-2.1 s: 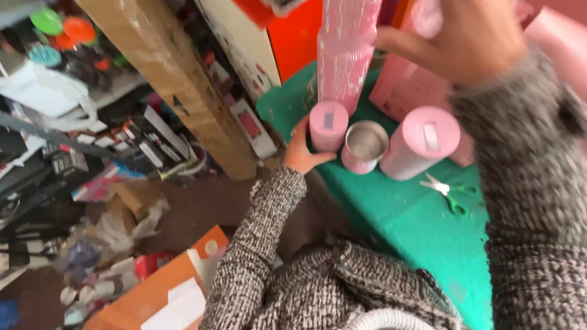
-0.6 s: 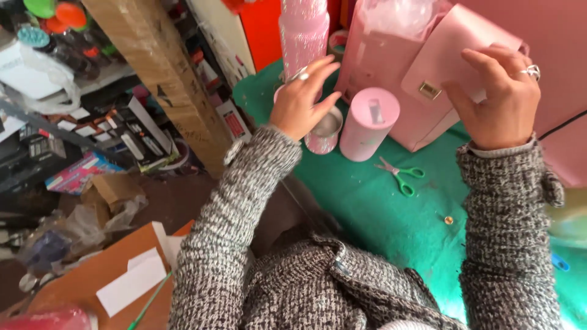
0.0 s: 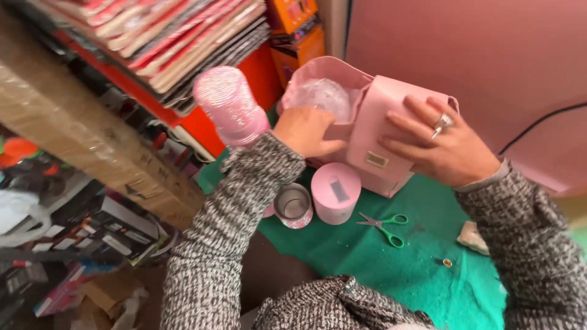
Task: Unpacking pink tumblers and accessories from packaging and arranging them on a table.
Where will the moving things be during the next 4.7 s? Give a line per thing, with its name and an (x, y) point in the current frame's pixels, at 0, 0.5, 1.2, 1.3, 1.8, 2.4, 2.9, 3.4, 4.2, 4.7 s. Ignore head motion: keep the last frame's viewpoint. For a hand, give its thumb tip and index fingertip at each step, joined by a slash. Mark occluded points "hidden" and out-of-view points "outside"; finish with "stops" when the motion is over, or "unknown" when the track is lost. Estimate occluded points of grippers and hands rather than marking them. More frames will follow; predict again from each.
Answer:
pink handbag: (371, 128) (382, 137) (385, 145) (387, 150) (375, 161) (375, 144) (364, 160) (363, 167) (387, 142) (395, 128)
wad of bubble wrap: (321, 96) (321, 96) (321, 96) (321, 96) (321, 96) (321, 96) (321, 96) (321, 96) (321, 96) (360, 85)
left hand: (340, 146)/(326, 128) (341, 142)/(330, 127) (373, 206)/(380, 195) (368, 212)/(378, 203) (360, 217)/(368, 211) (404, 208)/(423, 169) (424, 238)/(401, 206) (431, 237)/(407, 204) (393, 133)/(377, 115) (348, 105)/(356, 80)
right hand: (414, 154)/(383, 135) (505, 56)/(492, 55) (517, 116)/(504, 105) (514, 119)/(504, 109) (471, 175)/(470, 165) (453, 239)/(457, 229) (447, 251)/(452, 243) (448, 255)/(454, 249) (427, 221)/(432, 217) (441, 129)/(449, 118)

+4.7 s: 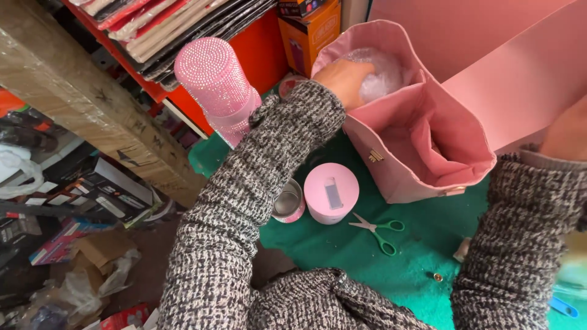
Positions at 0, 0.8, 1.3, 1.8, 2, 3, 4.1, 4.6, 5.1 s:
pink handbag: (408, 128) (410, 118) (425, 125) (434, 134) (443, 139) (437, 144) hidden (444, 111) (436, 119)
wad of bubble wrap: (376, 75) (308, 72) (308, 109) (307, 140) stops
metal straw in clear plastic sleeve: hidden hidden hidden hidden hidden hidden hidden (388, 45) (323, 111)
small crumpled plastic wrapper: hidden (393, 73) (393, 73) (393, 73) (393, 73) (393, 73) (393, 73) (393, 73) (357, 139)
left hand: (360, 95)/(372, 68) (313, 103)/(295, 61) (368, 87)/(381, 69) (362, 135)/(358, 136) (377, 177)/(370, 176) (397, 132)/(394, 132) (393, 128)/(400, 114) (367, 49)/(374, 38) (291, 88)/(295, 81)
right hand: (460, 139)/(473, 130) (434, 153)/(447, 133) (475, 133)/(495, 131) (498, 125)/(526, 129) (505, 118)/(534, 119) (487, 232)/(491, 221) unknown

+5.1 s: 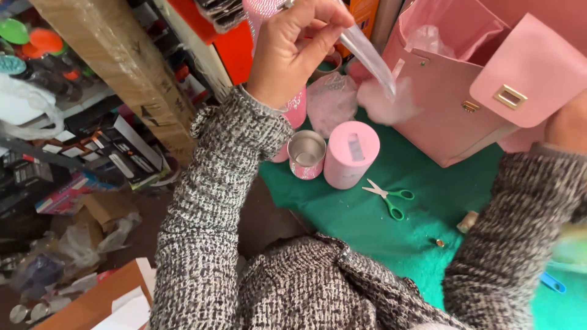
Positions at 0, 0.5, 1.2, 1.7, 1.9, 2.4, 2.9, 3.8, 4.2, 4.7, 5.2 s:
pink handbag: (468, 87) (407, 150) stops
metal straw in clear plastic sleeve: (367, 55) (319, 147) (304, 148) (302, 134) (298, 128) (255, 168) (253, 166) (302, 130) (307, 127) stops
small crumpled plastic wrapper: (387, 101) hidden hidden (381, 155) (381, 155) (381, 155) (381, 155) (381, 155) (381, 155) (381, 155) hidden
left hand: (338, 27)/(344, 19) (298, 123)/(285, 127) (304, 135)/(303, 127) (222, 101)/(227, 100) (315, 184)/(320, 176) (240, 160)/(257, 157) (225, 109)/(242, 106) (305, 112)/(297, 106) (281, 111)/(275, 106) (250, 131)/(259, 148) (255, 153)/(262, 167)
right hand: (582, 107)/(580, 78) (360, 187)/(356, 151) (325, 190)/(318, 184) (317, 195)/(310, 191) (317, 191)/(311, 187) (305, 214)/(298, 208) (303, 207)/(297, 205) (405, 158)/(400, 156) (414, 154)/(408, 154) (493, 125)/(459, 144) (378, 144)/(361, 100)

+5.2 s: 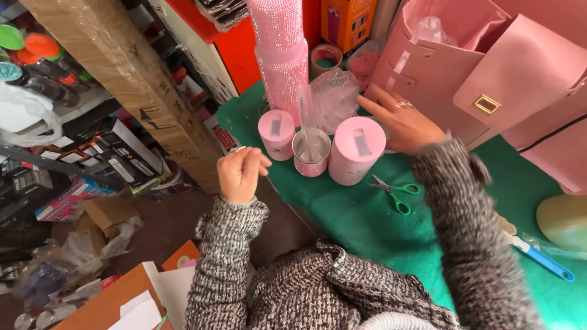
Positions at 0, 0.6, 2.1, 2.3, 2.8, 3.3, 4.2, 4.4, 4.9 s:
pink handbag: (463, 73) (463, 73) (463, 73) (463, 73) (448, 84) (457, 82) (448, 83) (450, 83) (474, 85)
wad of bubble wrap: (333, 94) (339, 99) hidden (425, 13) stops
left hand: (257, 148)/(265, 162) (239, 154)/(248, 167) (252, 138)/(256, 149) (250, 137)/(253, 148) (340, 128)/(330, 115) (408, 86)/(412, 66) (397, 118)/(383, 82) (419, 108)/(393, 95) (493, 90)/(499, 88)
right hand: (379, 138)/(361, 94) (356, 133)/(341, 127) outside (454, 17)/(445, 1) (413, 43)/(425, 56) (455, 113)/(460, 64) outside outside/(586, 42) outside

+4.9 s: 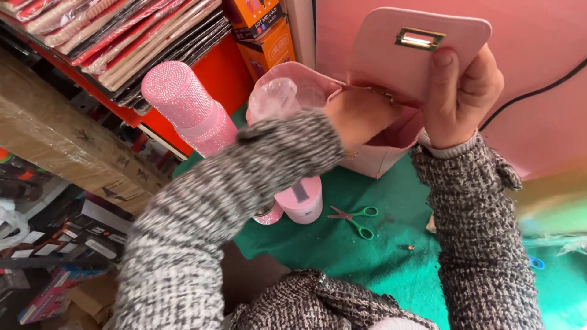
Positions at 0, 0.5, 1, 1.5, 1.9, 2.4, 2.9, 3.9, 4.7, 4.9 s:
pink handbag: (367, 124) (365, 119) (363, 117) (367, 118) (368, 115) (347, 111) stops
rolled pink strap: hidden hidden hidden hidden (332, 135) (287, 213) (246, 251) (248, 268) (241, 243) (242, 238)
yellow rubber band: hidden hidden hidden hidden (339, 138) (292, 216) (276, 236) (249, 271) hidden hidden
left hand: (390, 120)/(397, 116) (388, 128)/(390, 123) (386, 128)/(385, 115) (383, 131)/(379, 108) (284, 184)/(320, 144) (258, 270)/(279, 226) (252, 258)/(244, 236) (233, 262)/(239, 248) (223, 255)/(224, 238) (220, 248)/(221, 231)
right hand: (449, 50)/(437, 49) (433, 56)/(428, 51) (433, 63)/(429, 64) (450, 50)/(444, 43) (420, 97)/(417, 85) (296, 229)/(293, 197) (268, 259)/(261, 245) (276, 257)/(260, 260) (276, 246)/(268, 241) (274, 230)/(270, 230)

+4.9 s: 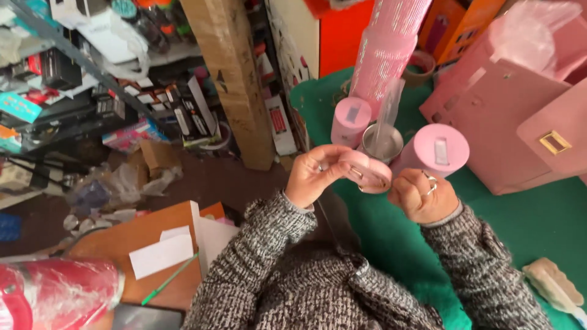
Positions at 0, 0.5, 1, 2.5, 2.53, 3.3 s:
rolled pink strap: (366, 171) (363, 169) (360, 179) (323, 193) (322, 193) (339, 169)
left hand: (345, 168)/(350, 155) (335, 156)/(349, 150) (352, 188)/(366, 173) (314, 156)/(333, 172) (314, 156)/(332, 171) (324, 149)/(336, 152)
right hand: (395, 183)/(400, 179) (384, 188)/(390, 181) (385, 173)/(390, 164) (375, 188)/(378, 185) (377, 196)/(381, 193) (456, 198)/(458, 192)

